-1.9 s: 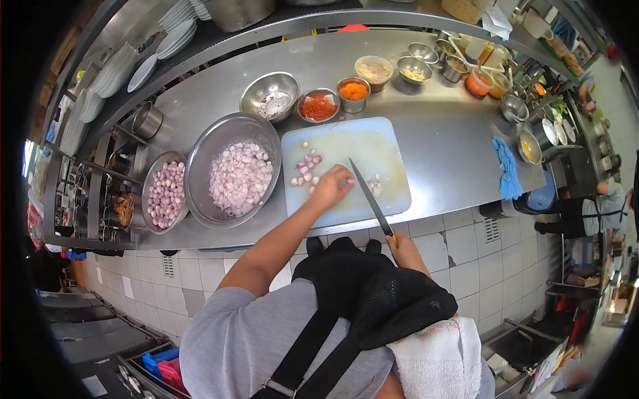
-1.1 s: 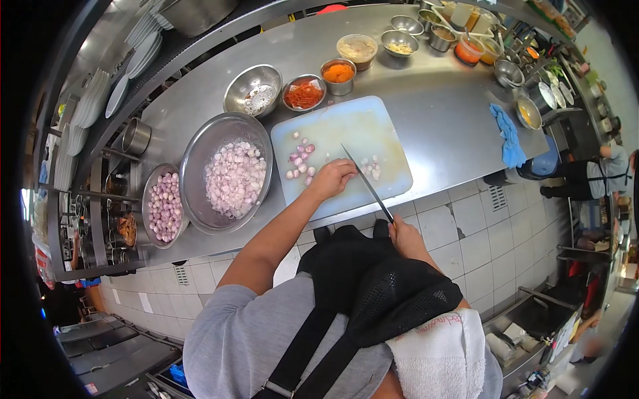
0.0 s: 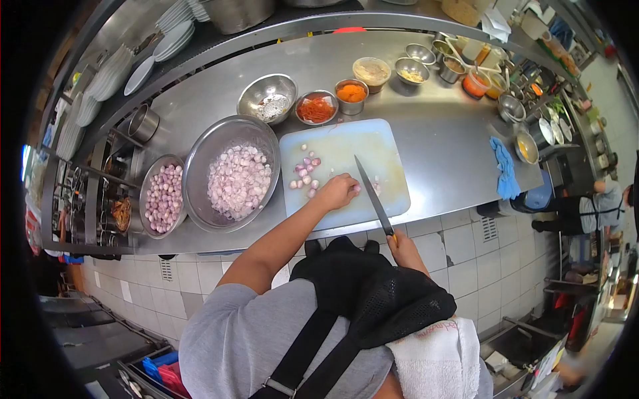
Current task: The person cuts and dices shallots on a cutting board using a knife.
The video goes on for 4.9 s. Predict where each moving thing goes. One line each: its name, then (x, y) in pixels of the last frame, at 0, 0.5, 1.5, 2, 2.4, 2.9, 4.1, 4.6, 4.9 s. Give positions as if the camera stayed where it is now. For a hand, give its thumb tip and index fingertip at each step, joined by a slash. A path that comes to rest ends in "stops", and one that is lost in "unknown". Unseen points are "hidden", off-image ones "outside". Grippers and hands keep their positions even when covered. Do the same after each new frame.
chef's knife with yellow handle: (377, 206) (377, 207) (371, 205) (369, 203) (370, 205) (377, 192) (368, 204) stops

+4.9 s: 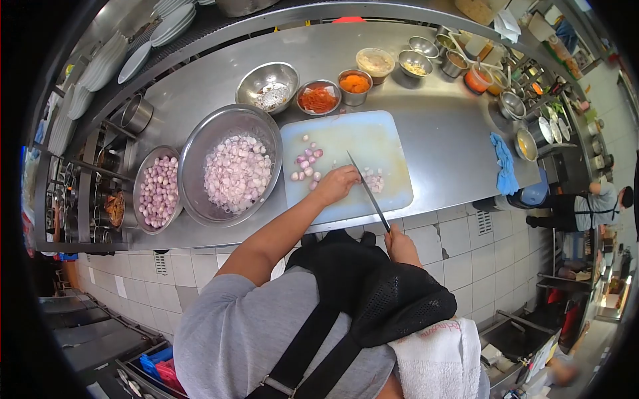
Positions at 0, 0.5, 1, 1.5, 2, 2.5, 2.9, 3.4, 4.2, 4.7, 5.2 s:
chef's knife with yellow handle: (373, 201) (377, 204) (374, 198) (374, 200) (375, 200) (384, 212) (376, 203) (371, 207) (376, 206) (376, 210) (371, 211)
left hand: (354, 180)/(358, 178) (354, 179)/(358, 177) (354, 179)/(357, 177) (352, 179)/(356, 176) (353, 179)/(356, 176) (354, 178)/(356, 175) (351, 178)/(355, 176) (319, 154)/(319, 145) (347, 185)/(349, 179) (347, 187)/(349, 184) (348, 187)/(349, 185)
right hand: (386, 233)/(392, 232) (390, 235)/(396, 233) (388, 228)/(393, 225) (389, 229)/(395, 228) (391, 229)/(396, 228) (399, 241)/(405, 241) (392, 232)/(397, 230) (390, 237)/(395, 236) (390, 236)/(396, 237) (392, 240)/(398, 240) (388, 241)/(394, 240)

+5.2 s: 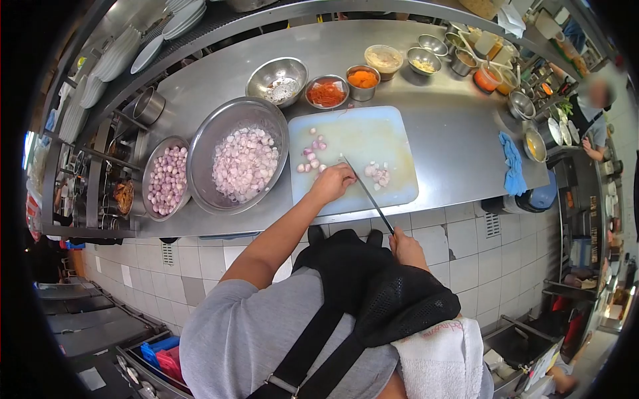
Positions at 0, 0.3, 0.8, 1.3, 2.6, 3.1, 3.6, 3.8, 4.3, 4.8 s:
right hand: (391, 235)/(397, 234) (390, 233)/(395, 230) (391, 226)/(396, 226) (398, 236)/(404, 234) (395, 231)/(397, 226) stops

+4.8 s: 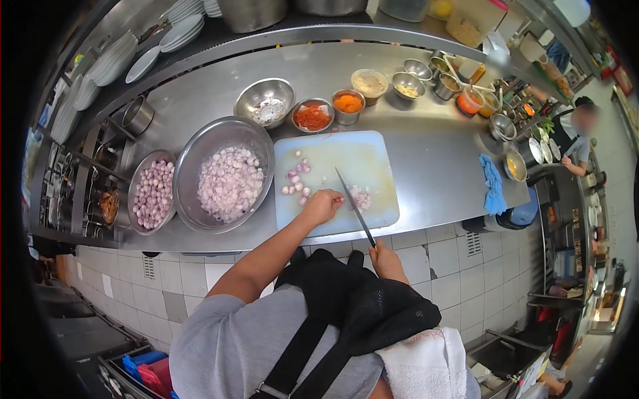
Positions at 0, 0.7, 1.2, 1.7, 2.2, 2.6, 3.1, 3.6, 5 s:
chef's knife with yellow handle: (359, 216) (357, 216) (358, 221) (360, 223) (357, 220) (363, 230) (363, 231) (365, 234) (361, 209)
right hand: (370, 247)/(376, 245) (374, 248)/(379, 247) (373, 249)/(378, 248) (374, 252)/(380, 252) (372, 250)/(377, 249) (377, 259)/(383, 257) (379, 261)/(385, 259) (381, 263)/(388, 263) (378, 243)/(383, 239)

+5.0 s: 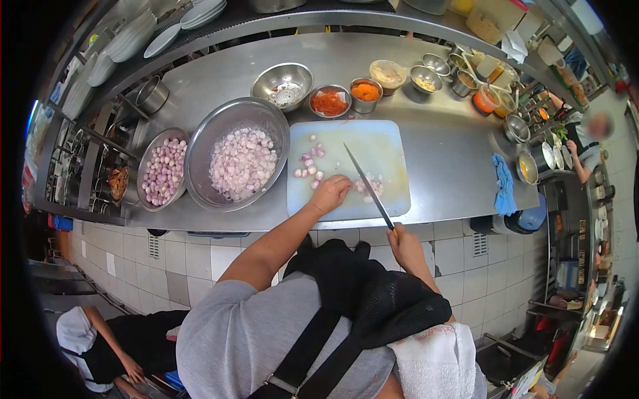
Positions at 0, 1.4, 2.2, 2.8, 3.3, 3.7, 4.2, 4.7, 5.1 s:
chef's knife with yellow handle: (373, 196) (409, 213) (355, 208) (267, 196) (309, 177) (374, 177) (393, 166) (399, 173) (399, 173)
peeled shallot: hidden hidden hidden hidden hidden hidden (304, 171) (345, 165) (357, 162)
small pile of chopped shallots: (370, 187) (376, 182) (357, 181) hidden hidden hidden hidden hidden hidden
left hand: (348, 185)/(351, 183) (379, 183)/(373, 164) (366, 175)/(371, 165) (212, 133)/(211, 119) (197, 130)/(196, 122) (262, 143)/(261, 130) (302, 177)/(300, 166) (340, 168)/(339, 154) (355, 163)/(350, 151)
right hand: (389, 231)/(394, 228) (419, 237)/(412, 234) (359, 227)/(351, 226) (276, 221)/(274, 215) (328, 210)/(321, 206) (372, 213)/(374, 203) (406, 204)/(404, 186) (535, 325)/(529, 311) (506, 310)/(500, 306)

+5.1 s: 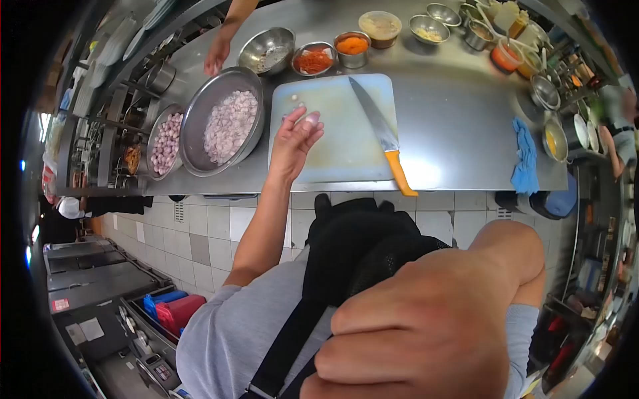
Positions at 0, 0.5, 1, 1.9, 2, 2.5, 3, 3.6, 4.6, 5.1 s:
chef's knife with yellow handle: (384, 133) (384, 133) (384, 157) (369, 177) (369, 178) (366, 171) (368, 167) (375, 171) (365, 164) (363, 163)
peeled shallot: (312, 120) (335, 135) (342, 136) (348, 133) (348, 133) (348, 135) stops
left hand: (306, 121)/(305, 109) (336, 139)/(336, 128) (339, 139)/(339, 129) (345, 140)/(346, 137) stops
right hand: (364, 367)/(344, 357) (390, 154)/(392, 139) (383, 202)/(394, 191) (375, 214)/(383, 209) (374, 215)/(382, 211) (373, 206)/(380, 206) (378, 202)/(384, 202) (381, 206)/(389, 207) (373, 203)/(380, 203) (371, 198)/(378, 196)

